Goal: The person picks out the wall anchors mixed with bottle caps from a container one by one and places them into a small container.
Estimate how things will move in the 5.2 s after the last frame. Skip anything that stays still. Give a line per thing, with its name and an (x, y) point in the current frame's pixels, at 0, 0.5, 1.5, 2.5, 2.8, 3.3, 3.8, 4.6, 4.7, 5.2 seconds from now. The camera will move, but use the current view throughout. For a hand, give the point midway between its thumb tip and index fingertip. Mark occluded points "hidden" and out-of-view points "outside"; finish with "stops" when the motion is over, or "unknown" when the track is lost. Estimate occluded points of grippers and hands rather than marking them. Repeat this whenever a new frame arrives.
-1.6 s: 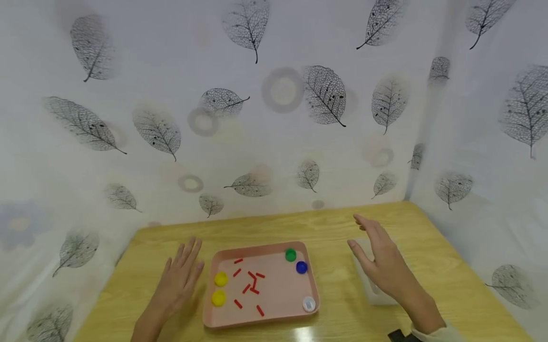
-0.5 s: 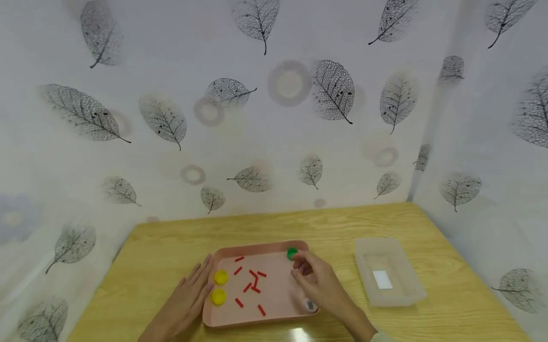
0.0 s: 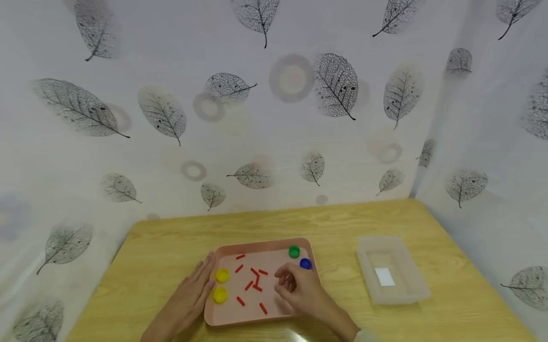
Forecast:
red wall anchor: (263, 308) (263, 308) (261, 299) (266, 285) (273, 282) (305, 270) (349, 261) (384, 257) (383, 260) (368, 274)
right hand: (275, 285) (263, 298) (261, 304) (269, 290) (275, 288) (307, 276) (351, 265) (386, 261) (387, 261) (382, 261)

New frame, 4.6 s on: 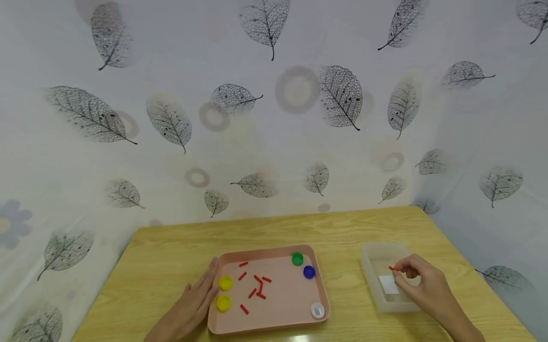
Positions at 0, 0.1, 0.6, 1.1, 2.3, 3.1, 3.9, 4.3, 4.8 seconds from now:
red wall anchor: (393, 269) (392, 271) (378, 287) stops
red wall anchor: (245, 309) (245, 309) (245, 309) (245, 309) (245, 309) (245, 309) (239, 310) (244, 302) (263, 293)
right hand: (395, 273) (396, 273) (391, 273) (356, 274) (262, 299) (241, 311) (242, 313) (246, 305) (267, 297)

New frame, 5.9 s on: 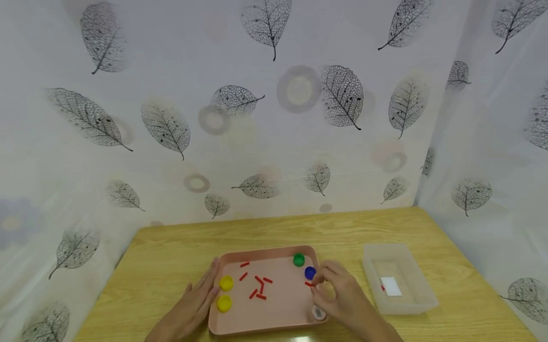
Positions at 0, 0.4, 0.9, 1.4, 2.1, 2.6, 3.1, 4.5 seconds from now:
red wall anchor: (309, 284) (335, 277) (374, 265) (384, 273) (379, 273) stops
right hand: (312, 291) (338, 283) (377, 272) (392, 274) (359, 272) (312, 279) (277, 294) (262, 302)

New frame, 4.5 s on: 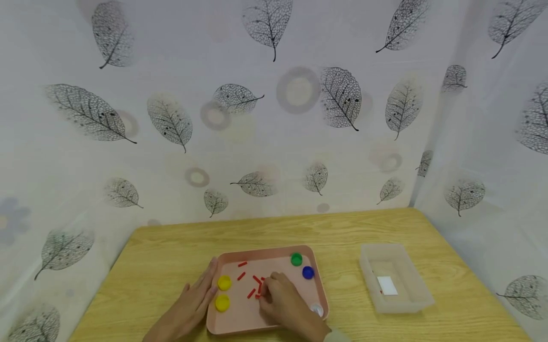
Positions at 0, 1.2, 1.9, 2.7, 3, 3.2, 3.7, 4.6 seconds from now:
red wall anchor: (259, 295) (278, 294) (304, 281) (360, 246) (379, 246) (382, 250) (371, 261) (371, 261)
right hand: (260, 302) (281, 299) (306, 288) (363, 253) (381, 252) (385, 255) (387, 261) (355, 259)

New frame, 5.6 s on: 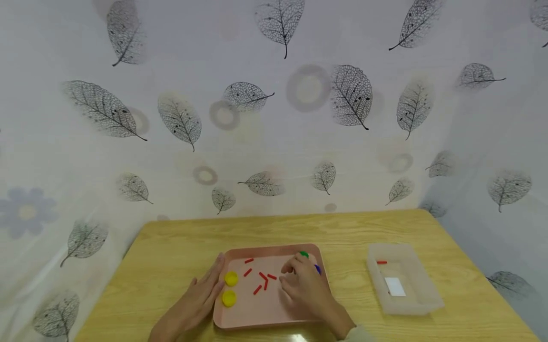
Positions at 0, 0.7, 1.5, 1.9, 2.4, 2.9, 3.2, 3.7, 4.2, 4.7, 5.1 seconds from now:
red wall anchor: (272, 276) (272, 276) (269, 275) (277, 271) (289, 268) (306, 270) (324, 260) (351, 247) (381, 241) (389, 243) (389, 248)
right hand: (282, 278) (269, 281) (270, 280) (277, 276) (292, 272) (307, 275) (325, 267) (355, 252) (384, 246) (392, 248) (396, 248)

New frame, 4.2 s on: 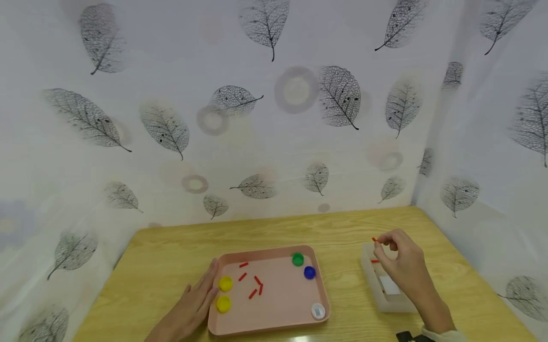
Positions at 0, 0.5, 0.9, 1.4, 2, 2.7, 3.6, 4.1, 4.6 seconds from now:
red wall anchor: (375, 240) (383, 242) (382, 247) (382, 266) stops
right hand: (378, 245) (386, 247) (390, 247) (387, 247) (351, 256) (302, 270) (267, 287) (261, 294) (258, 298)

